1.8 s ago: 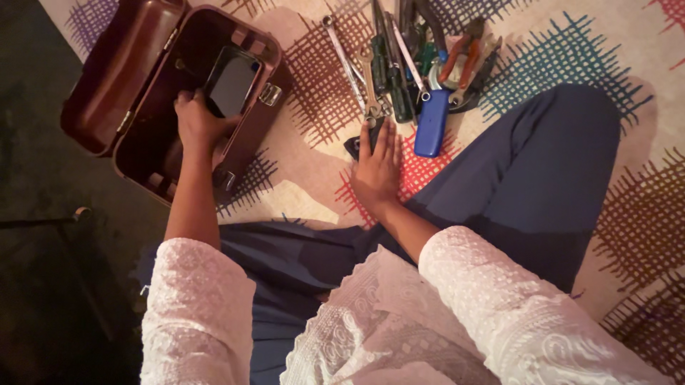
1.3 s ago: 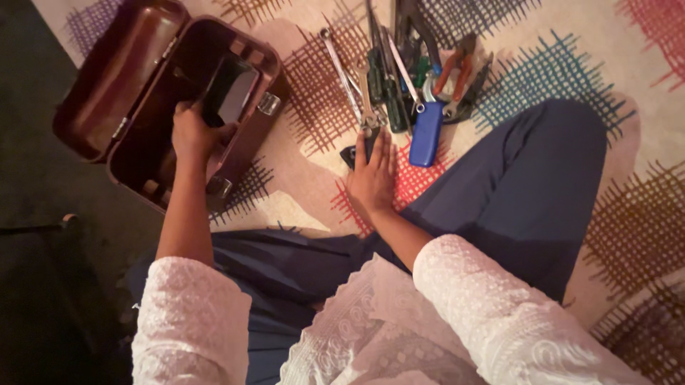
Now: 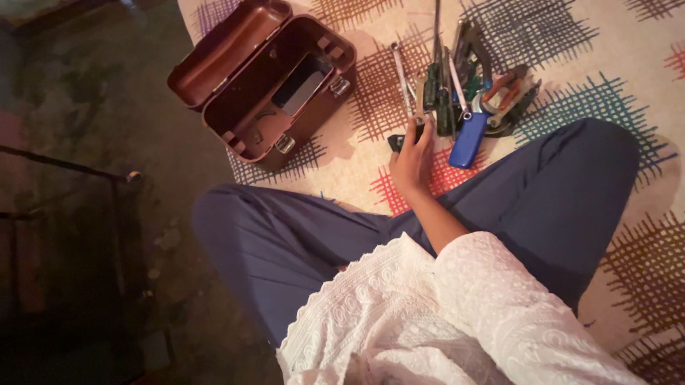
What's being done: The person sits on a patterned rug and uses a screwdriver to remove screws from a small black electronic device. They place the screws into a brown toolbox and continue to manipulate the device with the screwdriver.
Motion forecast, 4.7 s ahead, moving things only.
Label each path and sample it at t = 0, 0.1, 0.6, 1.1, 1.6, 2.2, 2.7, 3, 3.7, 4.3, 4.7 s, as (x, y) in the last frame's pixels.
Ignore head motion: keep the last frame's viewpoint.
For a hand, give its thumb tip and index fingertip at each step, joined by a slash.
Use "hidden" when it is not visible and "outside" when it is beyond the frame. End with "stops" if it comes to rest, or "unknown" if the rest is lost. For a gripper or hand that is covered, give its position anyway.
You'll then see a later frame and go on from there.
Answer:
small black plastic device: (405, 137) (405, 137) (405, 137) (407, 135) (401, 134) (404, 137) (402, 134) (403, 134) (399, 146) (400, 163) (404, 163)
small open-end wrench: (418, 98) (418, 98) (418, 98) (418, 98) (418, 98) (410, 93) (411, 96) (418, 99) (395, 123) (367, 157) (379, 160)
left hand: (478, 325)/(522, 311) (477, 326)/(524, 316) (426, 223)/(462, 232) (353, 169)/(364, 170) (363, 174)/(371, 176) (364, 175)/(369, 174) (365, 174)/(370, 175) (365, 174)/(370, 174) (366, 172)/(372, 177) (341, 164)/(343, 161) (357, 170)/(355, 165)
right hand: (396, 151)/(413, 117) (394, 154)/(407, 117) (399, 153)/(408, 122) (404, 144)/(417, 105) (396, 146)/(400, 112) (395, 142)/(402, 121) (396, 141)/(403, 121) (399, 132)/(411, 120) (392, 142)/(403, 134) (393, 154)/(389, 145) (401, 149)/(408, 136)

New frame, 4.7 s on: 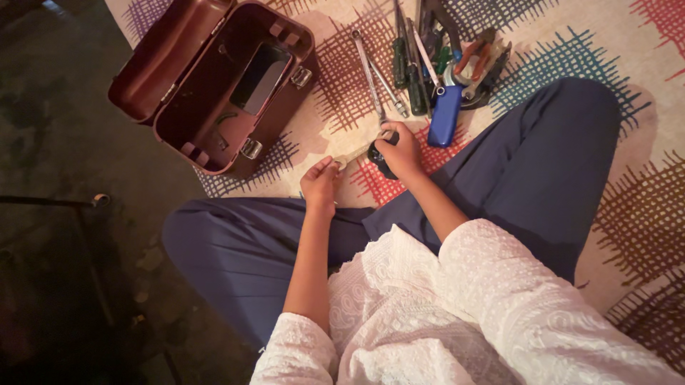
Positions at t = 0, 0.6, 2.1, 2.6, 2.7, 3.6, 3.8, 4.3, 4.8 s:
small black plastic device: (382, 155) (360, 150) (356, 157) (360, 152) (365, 150) (356, 153) (360, 153) (350, 157) (359, 146)
small open-end wrench: (356, 153) (349, 164) (343, 159) (344, 153) (346, 152) (342, 156) (345, 154) (338, 157) (348, 143)
left hand: (335, 165)/(332, 159) (350, 177)/(336, 162) (341, 169)/(335, 155) (347, 156)/(337, 148) (351, 156)/(335, 147) (350, 159)/(334, 145) (348, 159)/(334, 144) (349, 163)/(335, 148) (296, 140)/(282, 127)
right hand: (379, 141)/(384, 126) (360, 163)/(359, 138) (358, 166)/(353, 147) (359, 157)/(358, 140) (363, 153)/(364, 141) (360, 162)/(354, 142) (364, 158)/(361, 141) (355, 166)/(349, 146) (357, 148)/(355, 136)

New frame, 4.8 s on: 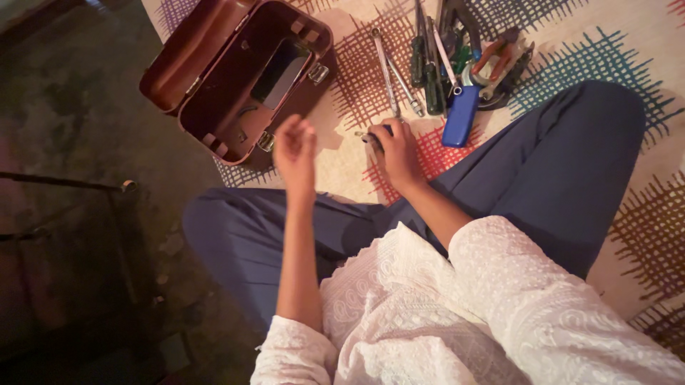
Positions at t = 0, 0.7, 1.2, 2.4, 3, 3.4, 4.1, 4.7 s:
black smartphone: (281, 74) (281, 74) (282, 76) (247, 48) (362, 166) (372, 186) (377, 187) (377, 187)
small black plastic device: (375, 140) (376, 138) (376, 135) (378, 136) (422, 126) (396, 135) (367, 153) (375, 145)
small open-end wrench: (363, 136) (361, 135) (360, 129) (364, 130) (421, 112) (374, 137) (355, 157) (360, 157)
left hand: (313, 132)/(300, 118) (247, 95)/(251, 96) (259, 94)/(262, 98) (226, 75)/(219, 90) (337, 169)/(332, 168) (354, 194)/(340, 194) (357, 154)/(351, 164) (349, 151)/(345, 166)
right hand: (372, 142)/(371, 130) (367, 140)/(370, 130) (370, 135)/(372, 124) (371, 136)/(373, 126) (415, 118)/(421, 111) (383, 144)/(380, 130) (364, 163)/(360, 147) (372, 159)/(370, 134)

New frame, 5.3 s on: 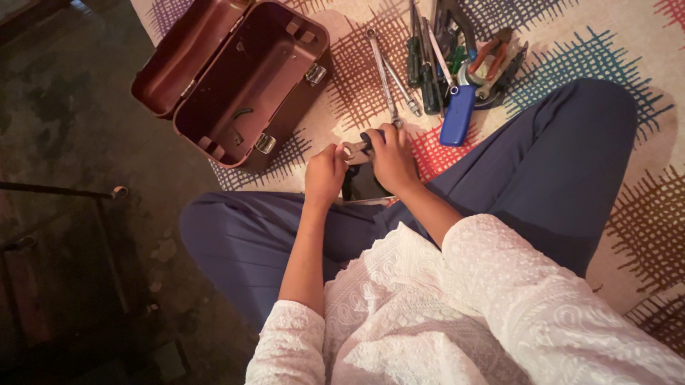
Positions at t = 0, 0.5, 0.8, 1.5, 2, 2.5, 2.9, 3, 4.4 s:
small open-end wrench: (356, 153) (356, 149) (353, 149) (352, 147) (352, 145) (349, 138) (350, 143) stops
left hand: (341, 146)/(343, 158) (353, 147)/(347, 141) (356, 148)/(350, 141) (353, 146)/(350, 141) (350, 146)/(344, 134) (353, 155)/(349, 145) (353, 150)/(348, 144) (352, 148)/(348, 144) (350, 142)/(344, 135)

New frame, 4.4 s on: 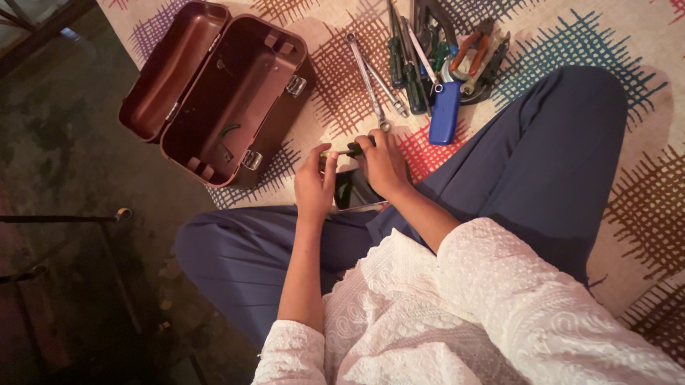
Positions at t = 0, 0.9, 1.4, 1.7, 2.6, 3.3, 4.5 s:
small black plastic device: (356, 150) (351, 155) stops
small open-end wrench: (339, 154) (336, 160) (333, 162) (335, 158) (336, 160) (339, 170) (337, 164)
left hand: (336, 154)/(330, 148) (337, 156)/(334, 159) (341, 159)/(335, 156) (339, 159)/(332, 153) (339, 159)/(330, 156) (331, 157)/(329, 172) (345, 164)/(327, 160)
right hand: (362, 158)/(358, 143) (355, 159)/(351, 146) (350, 161)/(346, 149) (357, 160)/(353, 146) (356, 159)/(351, 145) stops

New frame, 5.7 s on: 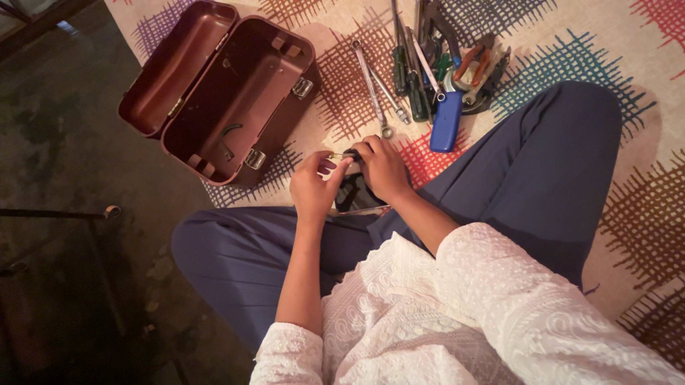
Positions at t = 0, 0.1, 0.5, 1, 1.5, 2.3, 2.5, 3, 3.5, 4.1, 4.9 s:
small black plastic device: (353, 156) (350, 157) (348, 158) (349, 157) (350, 158) (349, 157) (352, 155) (356, 153) (362, 151) (413, 120) hidden
small open-end wrench: (338, 157) (340, 162) (338, 164) (341, 167) (343, 166) (342, 162) (343, 160) (349, 129) (344, 140) stops
left hand: (350, 161)/(331, 157) (351, 162)/(332, 158) (351, 162)/(335, 177) (357, 167)/(338, 156) (348, 159)/(332, 170) (355, 163)/(337, 157) (354, 163)/(337, 156) (350, 168)/(337, 150) (346, 168)/(342, 158) stops
right hand: (360, 159)/(354, 147) (357, 163)/(350, 150) (355, 163)/(350, 149) (354, 163)/(349, 148) (358, 160)/(351, 148) (357, 161)/(350, 148) (356, 160)/(353, 147) (351, 153)/(366, 152) (356, 152)/(371, 147) (405, 120)/(426, 96) (405, 117)/(423, 111)

